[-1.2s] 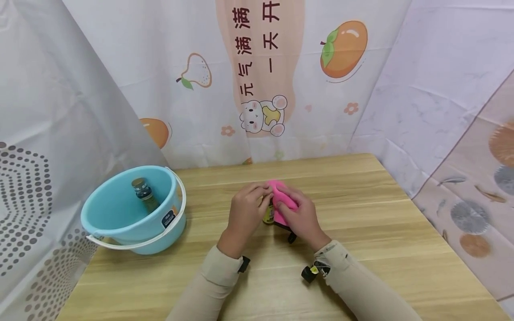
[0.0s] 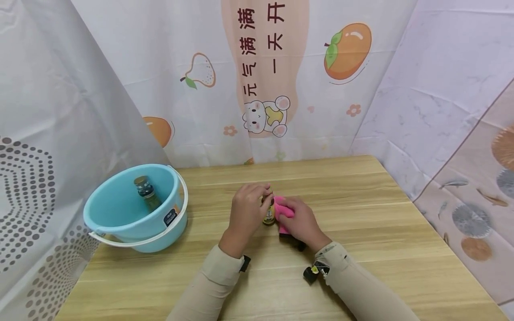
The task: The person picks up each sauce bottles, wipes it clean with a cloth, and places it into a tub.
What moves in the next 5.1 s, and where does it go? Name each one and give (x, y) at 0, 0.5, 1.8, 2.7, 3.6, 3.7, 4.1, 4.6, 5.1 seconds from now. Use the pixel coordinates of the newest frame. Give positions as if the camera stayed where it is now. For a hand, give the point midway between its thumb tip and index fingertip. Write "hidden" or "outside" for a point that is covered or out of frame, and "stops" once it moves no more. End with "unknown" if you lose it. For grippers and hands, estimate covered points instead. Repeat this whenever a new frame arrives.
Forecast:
pink and black cloth: (284, 215) (282, 213) (284, 206) (283, 214) (284, 203) (284, 204) (284, 206) (283, 214) (282, 214)
right hand: (276, 210) (276, 207) (275, 199) (275, 207) (277, 197) (277, 197) (276, 200) (275, 207) (275, 208)

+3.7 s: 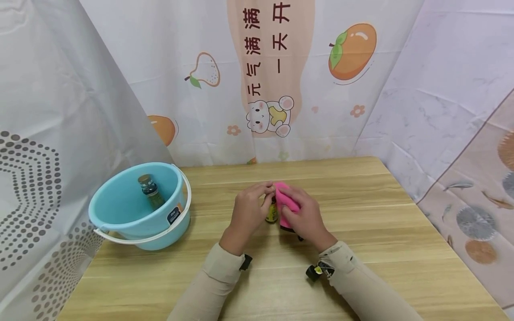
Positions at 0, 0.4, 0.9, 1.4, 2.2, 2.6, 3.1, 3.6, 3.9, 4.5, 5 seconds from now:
pink and black cloth: (287, 204) (287, 206) (286, 213) (285, 214) (286, 203) (286, 206) (286, 213) (286, 215) (286, 216) (287, 211) (286, 210)
right hand: (280, 197) (279, 200) (278, 207) (277, 208) (279, 197) (279, 199) (278, 207) (278, 211) (278, 211) (278, 207) (278, 205)

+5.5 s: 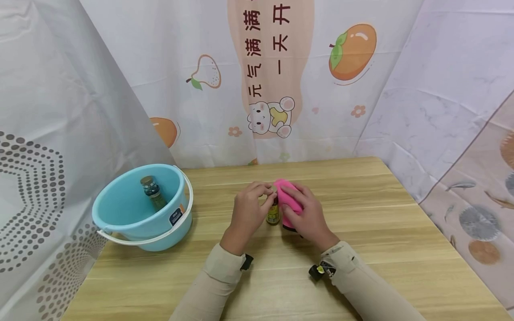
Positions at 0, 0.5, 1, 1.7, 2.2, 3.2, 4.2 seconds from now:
pink and black cloth: (289, 202) (289, 205) (289, 202) (290, 205) (288, 215) (288, 212) (290, 204)
right hand: (281, 197) (280, 198) (280, 197) (280, 200) (279, 211) (280, 208) (280, 199)

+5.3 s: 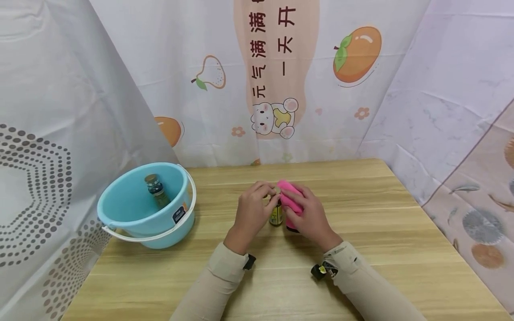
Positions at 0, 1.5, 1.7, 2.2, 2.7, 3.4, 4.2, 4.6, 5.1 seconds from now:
pink and black cloth: (292, 204) (292, 211) (292, 208) (292, 204) (293, 206) (291, 216) (292, 211) (292, 206) (292, 207)
right hand: (282, 199) (282, 205) (283, 202) (283, 198) (283, 200) (282, 212) (283, 207) (284, 200) (283, 200)

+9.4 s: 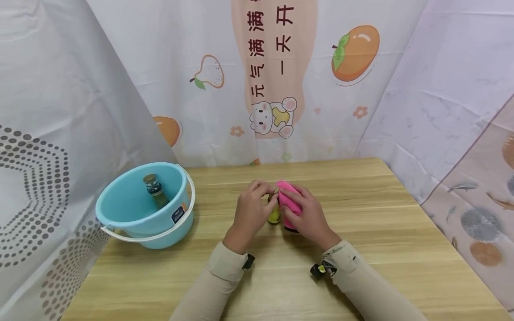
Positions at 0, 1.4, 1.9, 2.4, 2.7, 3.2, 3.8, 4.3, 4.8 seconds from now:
pink and black cloth: (289, 203) (288, 217) (288, 215) (288, 215) (287, 215) (288, 210) (287, 202) stops
right hand: (280, 198) (279, 214) (279, 211) (279, 210) (278, 211) (278, 206) (277, 200) stops

